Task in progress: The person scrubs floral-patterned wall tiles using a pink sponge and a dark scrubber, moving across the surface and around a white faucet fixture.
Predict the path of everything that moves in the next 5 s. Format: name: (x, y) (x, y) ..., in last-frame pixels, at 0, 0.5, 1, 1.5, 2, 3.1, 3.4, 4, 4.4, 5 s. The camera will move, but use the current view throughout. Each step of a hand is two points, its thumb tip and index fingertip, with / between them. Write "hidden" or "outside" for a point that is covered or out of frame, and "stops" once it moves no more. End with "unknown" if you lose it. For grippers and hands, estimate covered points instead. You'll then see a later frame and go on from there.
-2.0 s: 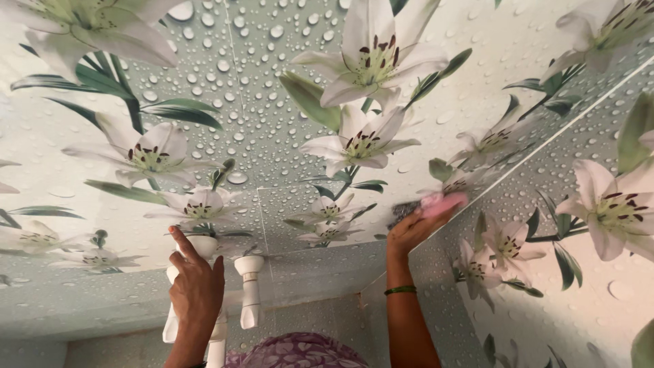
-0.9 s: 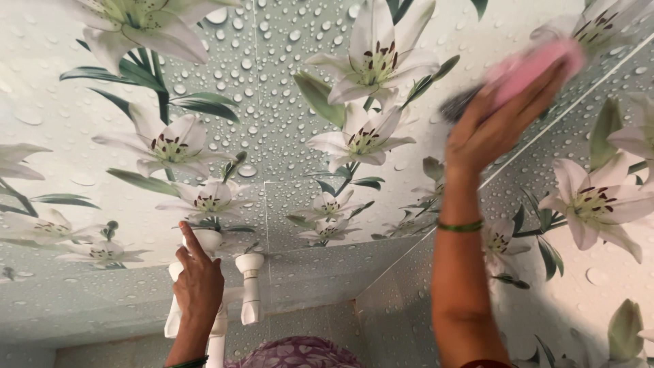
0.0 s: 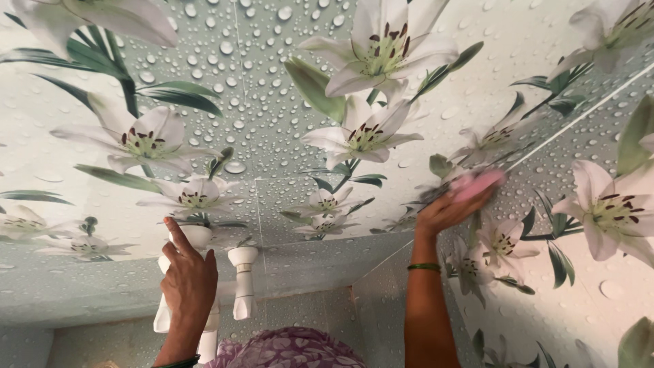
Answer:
pink sponge with dark steel scrubber: (466, 187) (406, 229) (330, 228) (409, 171) (451, 35) (320, 226) (356, 170) (579, 63) (482, 171) (389, 234)
left hand: (214, 254)/(162, 220) (213, 250)/(165, 216) (207, 250)/(169, 218) (205, 252)/(174, 218) (204, 257)/(175, 220) (210, 242)/(167, 227) (206, 242)/(163, 228) (202, 244)/(156, 230) (201, 245)/(157, 231) (204, 239)/(160, 225)
right hand: (456, 192)/(493, 185) (411, 228)/(426, 227) (344, 216)/(326, 211) (440, 168)/(437, 157) (411, 68)/(453, 17) (312, 240)/(306, 225) (337, 190)/(348, 161) (560, 79)/(632, 53) (461, 177)/(507, 171) (408, 232)/(404, 227)

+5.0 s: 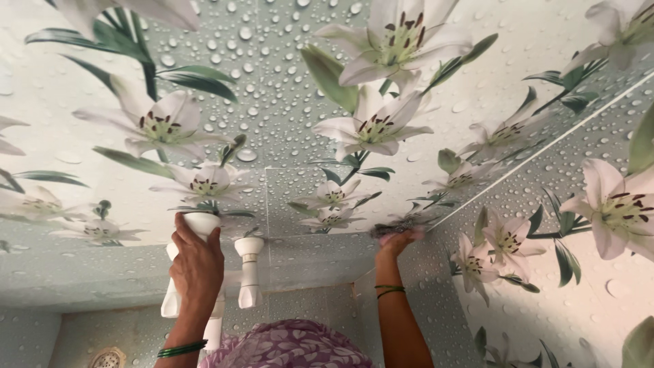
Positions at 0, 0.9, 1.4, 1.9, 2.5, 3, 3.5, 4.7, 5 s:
pink sponge with dark steel scrubber: (399, 231) (437, 145) (395, 41) (646, 20) (484, 185) (392, 238) (501, 158) (427, 222) (402, 235)
left hand: (218, 229)/(174, 214) (227, 231)/(188, 215) (222, 238)/(183, 221) (219, 235)/(176, 220) (224, 234)/(182, 219) (226, 232)/(184, 217) (230, 232)/(191, 216) (219, 233)/(176, 218) (219, 229)/(178, 214)
right hand: (418, 229)/(414, 224) (422, 144)/(473, 134) (360, 76)/(384, 27) (628, 27)/outside (473, 186)/(511, 181) (412, 228)/(410, 219) (505, 150)/(546, 141) (422, 219)/(450, 220) (418, 226)/(425, 229)

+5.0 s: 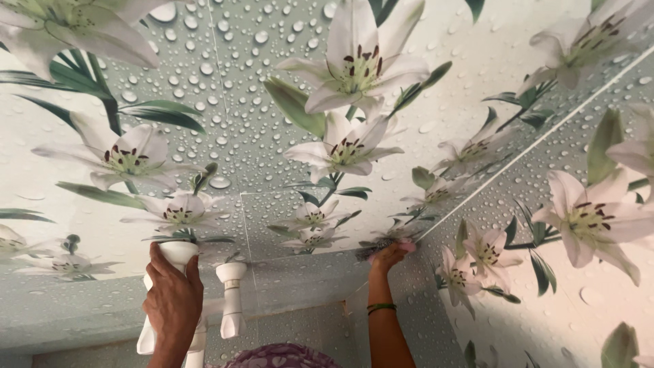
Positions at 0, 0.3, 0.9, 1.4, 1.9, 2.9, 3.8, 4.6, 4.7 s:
pink sponge with dark steel scrubber: (389, 247) (378, 244) (561, 75) (557, 85) (420, 218) (408, 206) (552, 42) (423, 218) (409, 227)
right hand: (404, 237)/(411, 239) (396, 231)/(392, 229) (526, 83)/(598, 66) (519, 97)/(592, 81) (413, 214)/(445, 214) (432, 201)/(430, 191) (519, 71)/(572, 32) (415, 219)/(438, 214) (404, 226)/(421, 221)

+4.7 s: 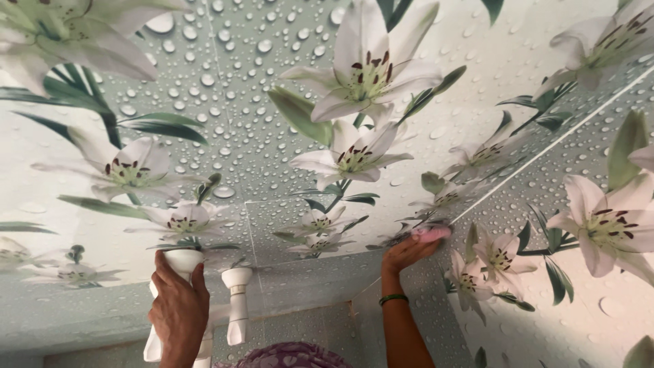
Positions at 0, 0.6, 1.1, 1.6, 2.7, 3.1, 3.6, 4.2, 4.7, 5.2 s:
pink sponge with dark steel scrubber: (422, 235) (373, 250) (516, 152) (577, 11) (357, 251) (316, 254) (370, 124) (420, 44) (325, 213) (312, 261)
left hand: (201, 265)/(154, 253) (206, 264)/(162, 252) (206, 265)/(162, 252) (204, 266)/(159, 253) (206, 261)/(163, 249) (206, 261)/(162, 248) (209, 262)/(167, 247) stops
right hand: (416, 234)/(436, 230) (390, 231)/(377, 232) (527, 137)/(564, 132) (539, 36)/outside (341, 262)/(346, 252) (312, 269)/(300, 259) (349, 150)/(340, 124) (388, 87)/(388, 39) (311, 232)/(306, 214) (311, 272)/(299, 264)

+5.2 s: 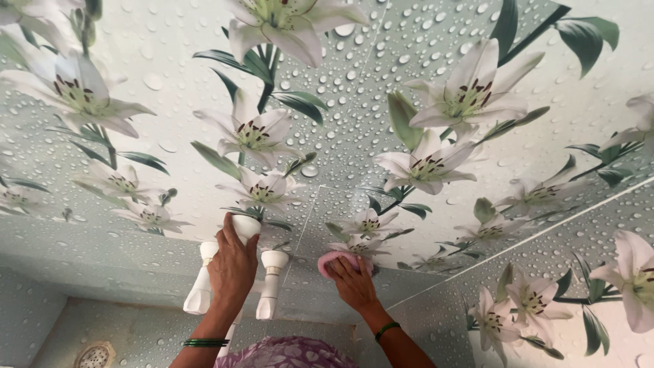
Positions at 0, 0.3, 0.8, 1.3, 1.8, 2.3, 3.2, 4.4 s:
pink sponge with dark steel scrubber: (342, 265) (353, 233) (493, 79) (524, 59) (357, 215) (296, 261) (398, 11) (214, 209)
left hand: (256, 236)/(225, 214) (255, 238)/(225, 216) (256, 243)/(225, 220) (255, 245)/(223, 221) (263, 242)/(231, 220) (255, 245)/(222, 224) (251, 251)/(219, 230) (252, 250)/(232, 239)
right hand: (339, 276)/(329, 264) (342, 248)/(337, 231) (458, 112)/(467, 70) (476, 94)/(499, 46) (340, 228)/(342, 206) (293, 274)/(277, 262) (358, 48)/(373, 4) (216, 231)/(198, 209)

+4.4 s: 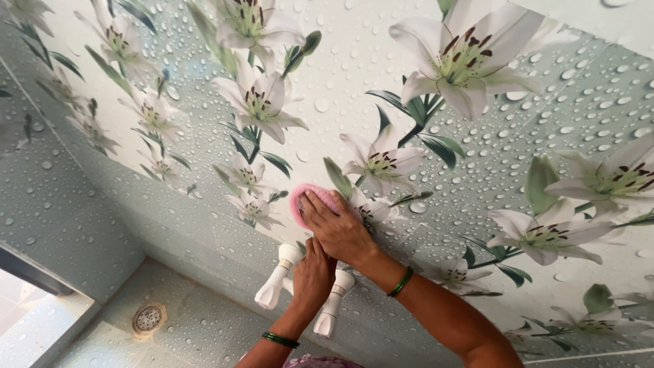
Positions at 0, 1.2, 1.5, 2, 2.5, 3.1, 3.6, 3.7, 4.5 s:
pink sponge with dark steel scrubber: (316, 206) (475, 37) (393, 94) (316, 200) (361, 207) (486, 191) (359, 264) (357, 265) (455, 228)
left hand: (336, 253)/(321, 238) (338, 255)/(316, 228) (335, 258)/(315, 230) (325, 262)/(313, 236) (321, 264)/(307, 227) (330, 260)/(317, 225) (334, 260)/(322, 225) stops
right hand: (313, 226)/(304, 203) (449, 66)/(454, 8) (362, 123)/(365, 85) (308, 222)/(303, 196) (342, 215)/(345, 201) (441, 195)/(463, 168) (347, 275)/(349, 257) (340, 281)/(339, 270) (427, 241)/(438, 216)

